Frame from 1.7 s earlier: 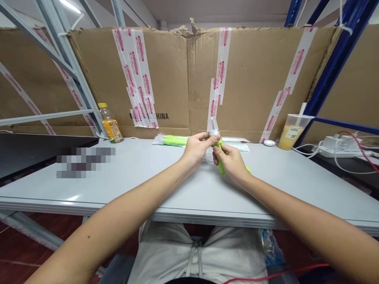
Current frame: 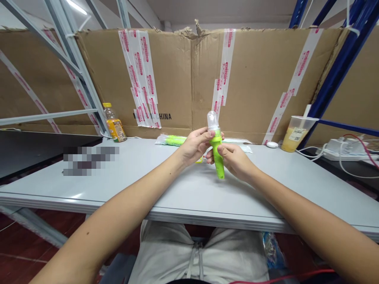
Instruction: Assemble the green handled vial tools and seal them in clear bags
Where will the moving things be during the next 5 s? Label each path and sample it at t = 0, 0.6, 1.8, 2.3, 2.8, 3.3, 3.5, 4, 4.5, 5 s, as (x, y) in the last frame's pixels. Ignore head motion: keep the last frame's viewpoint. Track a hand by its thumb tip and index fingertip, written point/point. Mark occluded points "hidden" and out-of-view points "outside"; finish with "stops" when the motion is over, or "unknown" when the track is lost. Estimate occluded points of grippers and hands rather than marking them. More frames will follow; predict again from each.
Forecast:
green handled tool with clear cap: (217, 147) (200, 135) (201, 131) (197, 129) (193, 127) (196, 126) (201, 128) (207, 134) (210, 135) (218, 134)
clear plastic bag: (236, 141) (229, 143) (230, 144) (233, 137) (230, 135) (229, 134) (225, 136) stops
left hand: (217, 131)/(221, 134) (194, 120)/(194, 125) (193, 124)/(189, 124) (191, 123)/(181, 123) (186, 120)/(178, 121) (190, 120)/(179, 121) (193, 121)/(183, 123) (200, 125)/(191, 128) (202, 129)/(193, 126) (203, 132)/(203, 122)
right hand: (218, 145)/(214, 155) (243, 150)/(240, 145) (244, 150)/(242, 143) (245, 143)/(243, 135) (244, 142)/(240, 132) (237, 146)/(233, 128) (235, 147)/(231, 129) (229, 146)/(226, 132) (226, 147)/(224, 134) (228, 143)/(228, 137)

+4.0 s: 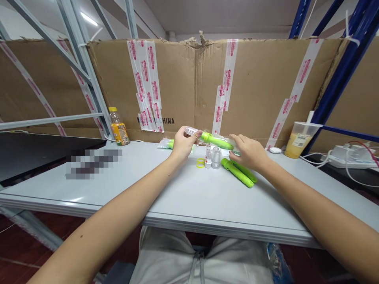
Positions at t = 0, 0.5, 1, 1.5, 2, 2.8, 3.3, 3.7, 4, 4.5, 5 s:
green handled tool with clear cap: (210, 139) (214, 140) (221, 139) (227, 144) (230, 149) (220, 152) (199, 167) (210, 171) (211, 172) stops
clear plastic bag: (225, 143) (224, 142) (226, 140) (228, 144) (229, 148) (220, 152) (198, 169) (209, 174) (211, 175) stops
left hand: (203, 130)/(195, 133) (206, 134)/(197, 131) (206, 137)/(207, 127) (209, 141)/(208, 133) (212, 144)/(213, 138) (206, 129)/(203, 129) (208, 136)/(207, 136) (210, 139)/(205, 136) (210, 140)/(208, 141) stops
right hand: (232, 151)/(229, 137) (229, 152)/(227, 139) (231, 148)/(231, 142) (231, 150)/(229, 142) (225, 152)/(227, 143) (206, 145)/(215, 143) (212, 137)/(216, 142) (217, 140)/(218, 142) (216, 139)/(218, 143) (217, 142)/(216, 139) (218, 142)/(218, 140)

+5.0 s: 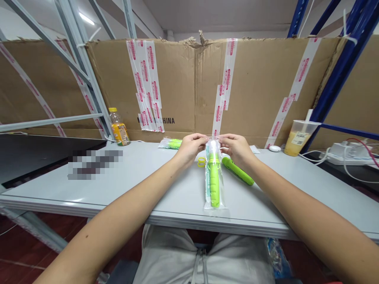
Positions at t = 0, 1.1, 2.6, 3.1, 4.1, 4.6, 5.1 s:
green handled tool with clear cap: (214, 172) (216, 173) (218, 170) (219, 171) (191, 129) (177, 138) (178, 140)
clear plastic bag: (214, 174) (216, 175) (218, 173) (219, 174) (192, 130) (178, 138) (179, 140)
left hand: (211, 138)/(208, 139) (210, 143)/(210, 141) (215, 139)/(207, 145) (216, 141)/(217, 143) (174, 119)/(175, 119) (164, 133)/(165, 135) (164, 136)/(162, 139)
right hand: (219, 141)/(219, 139) (222, 142)/(223, 141) (218, 140)/(224, 134) (218, 141)/(216, 136) (223, 135)/(223, 128) (224, 137)/(224, 129) (225, 140)/(224, 132)

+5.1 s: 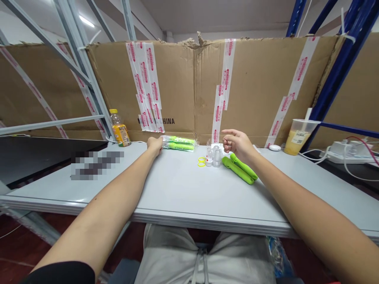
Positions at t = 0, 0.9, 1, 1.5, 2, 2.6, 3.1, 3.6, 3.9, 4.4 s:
green plastic handle: (243, 166) (243, 166) (243, 166) (244, 165) (228, 150) (223, 156) (221, 152) (228, 151) (225, 156) (225, 162)
small yellow ring: (202, 160) (202, 160) (202, 160) (202, 159) (206, 144) (210, 148) (209, 142) (217, 139) (213, 143) (214, 155)
left hand: (164, 137)/(162, 139) (199, 166)/(196, 167) (199, 160)/(195, 163) (200, 166)/(198, 168) (205, 142)/(201, 147) (212, 146)/(206, 152) (209, 140)/(204, 146) (216, 146)/(212, 148) (210, 145)/(211, 147) (208, 153)/(215, 158)
right hand: (224, 140)/(223, 132) (237, 155)/(238, 157) (237, 155)/(238, 157) (234, 161)/(238, 156) (226, 154)/(221, 135) (219, 158)/(213, 148) (214, 147)/(215, 141) (220, 141)/(221, 134) (221, 150)/(215, 138) (217, 160)/(214, 146)

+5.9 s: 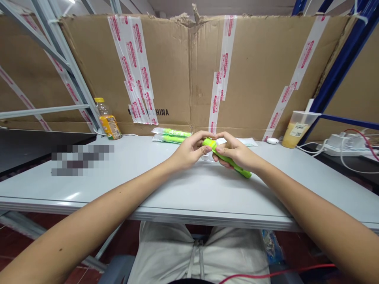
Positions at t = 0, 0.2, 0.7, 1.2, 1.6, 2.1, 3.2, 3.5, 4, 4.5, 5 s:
green plastic handle: (222, 155) (223, 155) (227, 154) (232, 150) (231, 151) (230, 153) (225, 158) (225, 158) (228, 158) (240, 149) (239, 150)
small yellow ring: (211, 145) (210, 144) (218, 144) (223, 138) (222, 138) (219, 144) (214, 153) (215, 152) (218, 151) (229, 141) (227, 142)
small glass vial with red mark: (205, 153) (205, 153) (205, 153) (205, 153) (204, 153) (196, 145) (204, 148) (205, 147) (208, 145) (220, 133) (218, 135)
left hand: (214, 148)/(216, 139) (213, 147)/(215, 138) (207, 151)/(206, 139) (204, 156)/(209, 144) (203, 155)/(204, 149) (197, 139)/(193, 136) (207, 151)/(207, 147) (209, 150)/(207, 147) (210, 146)/(209, 135) (208, 152)/(216, 141) (210, 157)/(212, 144)
right hand: (214, 147)/(214, 141) (216, 144)/(212, 142) (218, 146)/(216, 148) (223, 139)/(220, 140) (222, 139)/(219, 141) (218, 145)/(216, 148) (213, 156)/(206, 148) (214, 156)/(206, 147) (217, 152)/(209, 142) (228, 141)/(220, 132) (226, 143)/(219, 134)

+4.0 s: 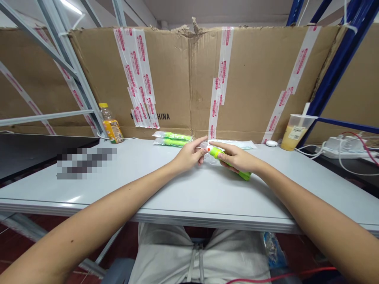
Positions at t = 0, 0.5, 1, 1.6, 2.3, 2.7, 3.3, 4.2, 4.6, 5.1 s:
green plastic handle: (227, 160) (239, 152) (238, 153) (237, 153) (227, 159) (227, 160) (228, 161) (229, 163) (229, 166) (228, 168)
small yellow ring: (217, 154) (228, 144) (226, 145) (226, 145) (217, 152) (217, 153) (217, 153) (219, 157) (217, 159) (214, 163)
small glass vial with red mark: (207, 148) (219, 137) (217, 139) (217, 140) (206, 146) (207, 147) (207, 148) (209, 152) hidden hidden
clear plastic dome cap: (212, 159) (212, 159) (210, 152) (204, 152) (198, 144) (200, 145) (200, 146) (204, 151) (202, 154) (201, 159)
left hand: (210, 149)/(208, 138) (208, 155)/(215, 144) (210, 160)/(211, 147) (209, 162)/(209, 147) (211, 149)/(198, 139) (203, 138)/(199, 140) (202, 136)/(200, 146) (208, 152)/(206, 148) (208, 155)/(206, 153) (209, 162)/(209, 159)
right hand: (216, 154)/(209, 145) (227, 144)/(220, 135) (225, 147)/(219, 137) (225, 147)/(218, 138) (216, 156)/(211, 141) (216, 157)/(208, 144) (218, 156)/(207, 146) (218, 160)/(208, 148) (217, 161)/(205, 155) (215, 168)/(203, 155)

